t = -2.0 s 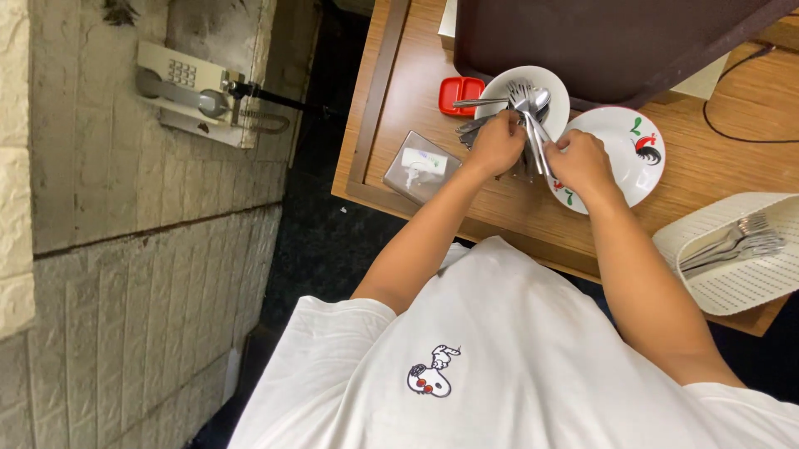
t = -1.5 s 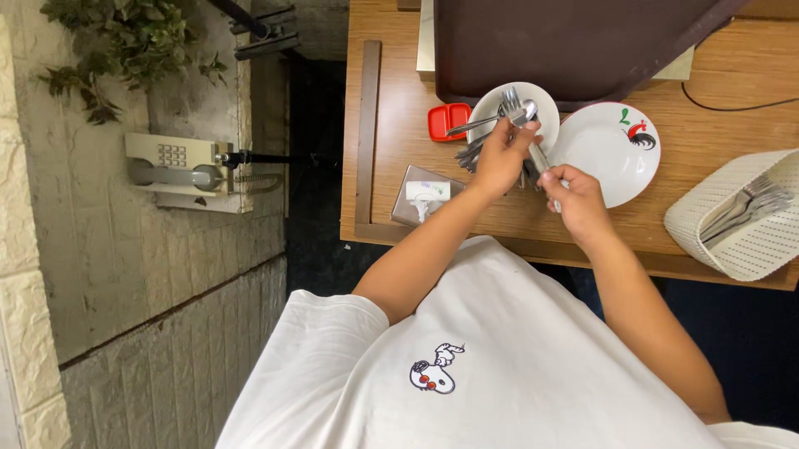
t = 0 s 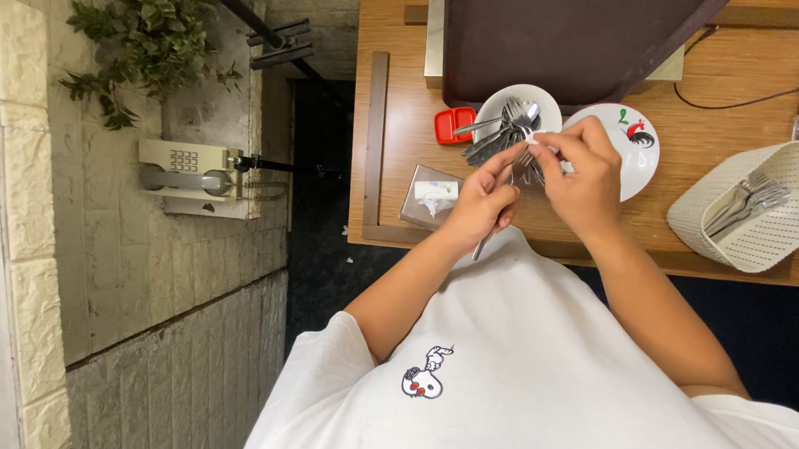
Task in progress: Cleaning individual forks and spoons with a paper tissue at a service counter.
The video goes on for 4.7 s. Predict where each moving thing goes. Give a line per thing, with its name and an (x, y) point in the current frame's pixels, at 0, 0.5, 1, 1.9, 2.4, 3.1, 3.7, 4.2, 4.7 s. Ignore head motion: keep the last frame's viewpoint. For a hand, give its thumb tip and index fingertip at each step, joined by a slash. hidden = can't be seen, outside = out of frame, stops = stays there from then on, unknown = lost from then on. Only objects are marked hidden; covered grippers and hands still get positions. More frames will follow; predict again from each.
metal fork: (502, 206) (505, 203) (522, 195) (513, 198) (523, 187) (524, 198) (525, 191) (528, 196) (536, 152)
crumpled white paper tissue: (534, 138) (533, 141) (580, 125) (555, 136) (534, 159) (566, 134) (565, 136) (568, 143) (564, 150)
left hand: (516, 193)/(525, 148) (520, 186)/(532, 135) (538, 168)/(543, 134) (520, 200)/(553, 146) (514, 204)/(561, 148) (548, 183)/(560, 165) (546, 180)/(560, 149) (550, 190)/(567, 154) (525, 140)/(529, 126)
right hand: (530, 153)/(531, 142) (531, 149)/(535, 139) (586, 123)/(590, 120) (550, 148)/(557, 145) (533, 164)/(540, 158) (553, 146)/(562, 142) (559, 150)/(566, 143) (570, 142)/(575, 140) (561, 154)/(564, 143)

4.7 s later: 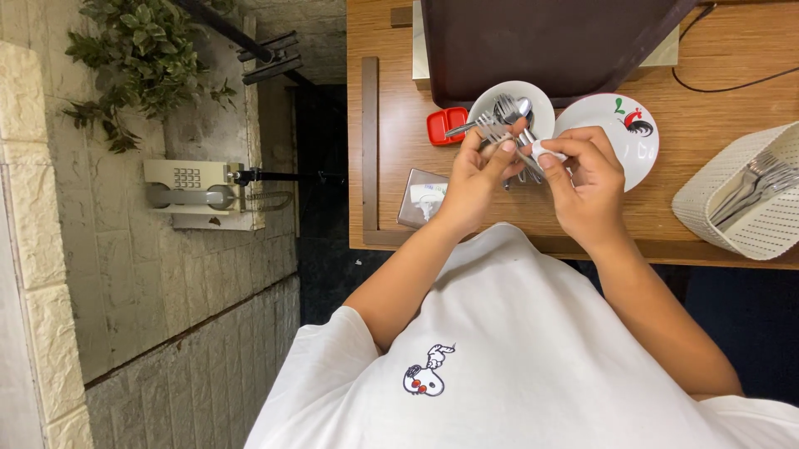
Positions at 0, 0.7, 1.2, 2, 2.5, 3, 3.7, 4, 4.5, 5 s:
metal fork: (519, 153) (519, 164) (521, 156) (529, 152) (529, 158) (527, 166) (528, 173) (514, 155) (536, 157) (531, 130)
crumpled white paper tissue: (544, 151) (521, 166) (555, 145) (590, 137) (573, 150) (562, 160) (556, 175) (572, 166) (598, 161) (589, 139)
left hand: (507, 142)/(511, 127) (500, 147)/(505, 150) (492, 158)/(496, 163) (491, 156)/(489, 169) (487, 161)/(478, 179) (495, 168)/(492, 172) (500, 164)/(498, 165) (488, 148)/(488, 149) (501, 145)/(511, 144) (496, 139)/(503, 121)
right hand: (542, 155)/(544, 145) (521, 174)/(519, 156) (542, 151)/(547, 137) (579, 142)/(584, 140) (568, 150)/(575, 150) (554, 169)/(562, 156) (544, 188)/(548, 180) (562, 181)/(564, 173) (595, 161)/(602, 156) (568, 149)/(590, 132)

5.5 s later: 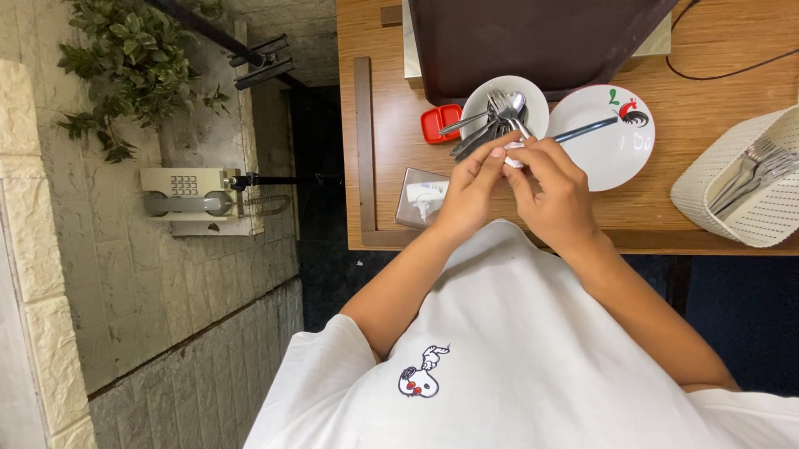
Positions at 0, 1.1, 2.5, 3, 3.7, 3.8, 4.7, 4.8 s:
metal fork: (549, 141) (554, 140) (525, 156) (531, 150) (531, 147) (532, 150) (525, 145) (544, 148)
crumpled white paper tissue: (514, 153) (540, 150) (559, 141) (541, 148) (552, 144) (537, 149) (575, 130) (572, 133)
left hand: (497, 149)/(517, 134) (501, 149)/(525, 137) (485, 147)/(511, 139) (484, 147)/(510, 136) (483, 146)/(507, 136) (484, 147)/(507, 136) (479, 145)/(501, 128) (495, 153)/(516, 139)
right hand: (506, 165)/(506, 151) (543, 149)/(548, 145) (557, 141)/(563, 140) (536, 146)/(544, 140) (553, 143)/(560, 138) (530, 157)/(535, 147) (592, 128)/(585, 121) (581, 133)/(581, 127)

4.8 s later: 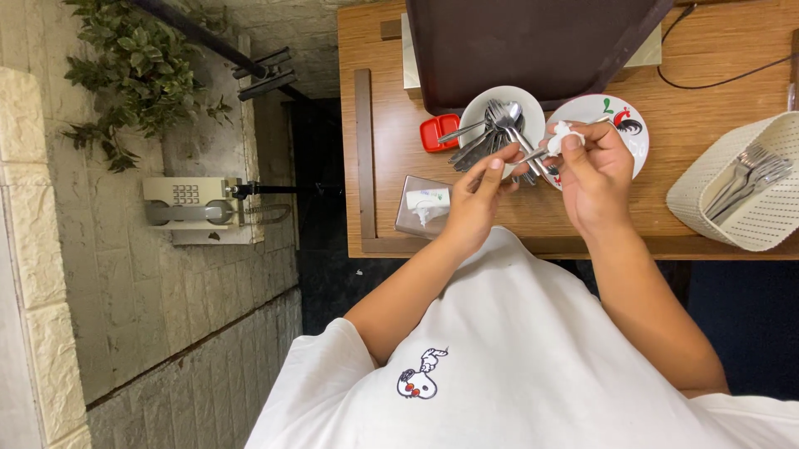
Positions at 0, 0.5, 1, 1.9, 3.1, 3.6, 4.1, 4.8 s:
metal fork: (537, 152) (541, 166) (544, 166) (535, 174) (534, 174) (550, 180) (670, 188) outside
crumpled white paper tissue: (563, 137) (555, 138) (565, 140) (569, 128) (578, 126) (638, 114) outside outside
left hand: (490, 158)/(510, 144) (530, 186)/(536, 150) (533, 181)/(554, 162) (523, 189)/(544, 165) (530, 182)/(541, 180) (544, 188)/(555, 182) (668, 193)/(672, 195) outside
right hand: (572, 137)/(572, 131) (553, 143)/(557, 137) (549, 150)/(564, 140) (564, 130)/(577, 132) (574, 128)/(586, 131) (646, 108)/(652, 111) (790, 138)/outside outside

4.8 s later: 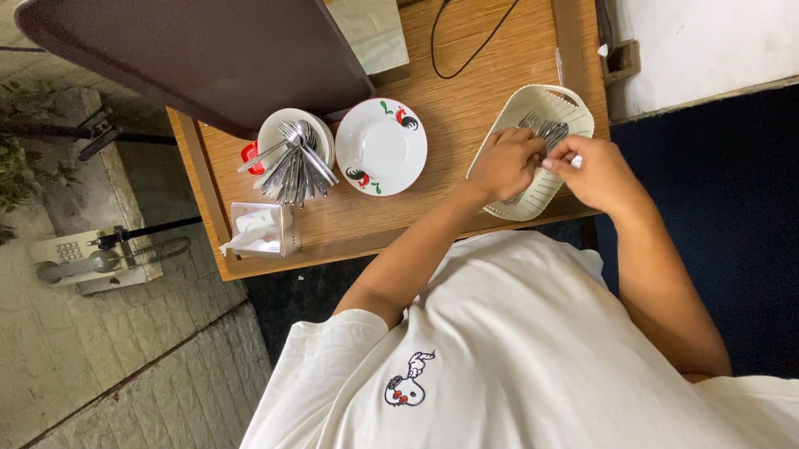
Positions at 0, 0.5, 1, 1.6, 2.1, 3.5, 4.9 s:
crumpled white paper tissue: (573, 161) (524, 187) (508, 178) (486, 165) hidden (244, 200) (177, 211)
left hand: (534, 156)/(542, 150) (516, 163)/(516, 145) (514, 159)/(514, 160) (442, 172)/(452, 165) (289, 184)/(298, 181) (227, 195)/(240, 183) (222, 221)/(230, 184)
right hand: (549, 160)/(556, 157) (518, 167)/(513, 166) (500, 169)/(499, 174) (484, 141)/(489, 133) (288, 173)/(300, 166) (246, 206)/(244, 193) (181, 216)/(173, 208)

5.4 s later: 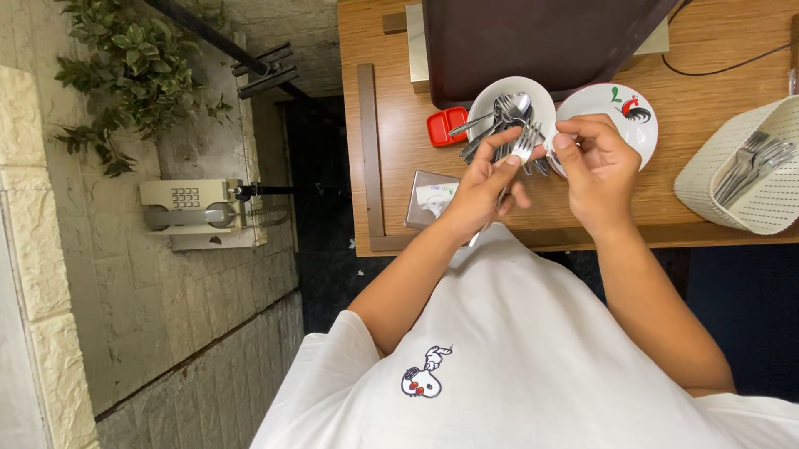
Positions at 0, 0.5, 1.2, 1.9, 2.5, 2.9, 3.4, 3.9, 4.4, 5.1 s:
metal fork: (506, 185) (516, 184) (511, 192) (521, 193) (510, 178) (515, 153) (517, 161) (545, 163) (533, 158) (536, 168)
crumpled white paper tissue: (556, 141) (563, 140) (545, 139) (560, 136) (574, 136) (552, 152) (544, 156) (544, 155) (561, 155) (549, 149)
left hand: (513, 158)/(518, 135) (534, 177)/(540, 138) (519, 196)/(541, 146) (526, 203)/(551, 153) (525, 152)/(544, 138) (519, 143)/(528, 129) (508, 148)/(505, 149) (522, 188)/(520, 183) (525, 194)/(536, 158) (524, 210)/(546, 153)
right hand: (560, 138)/(560, 127) (564, 141)/(567, 135) (546, 146)/(549, 136) (560, 135)/(561, 129) (579, 136)/(582, 125) (552, 161)/(554, 148) (540, 164)/(543, 151) (541, 163)/(539, 155) (557, 166)/(550, 140) (552, 152)/(552, 143)

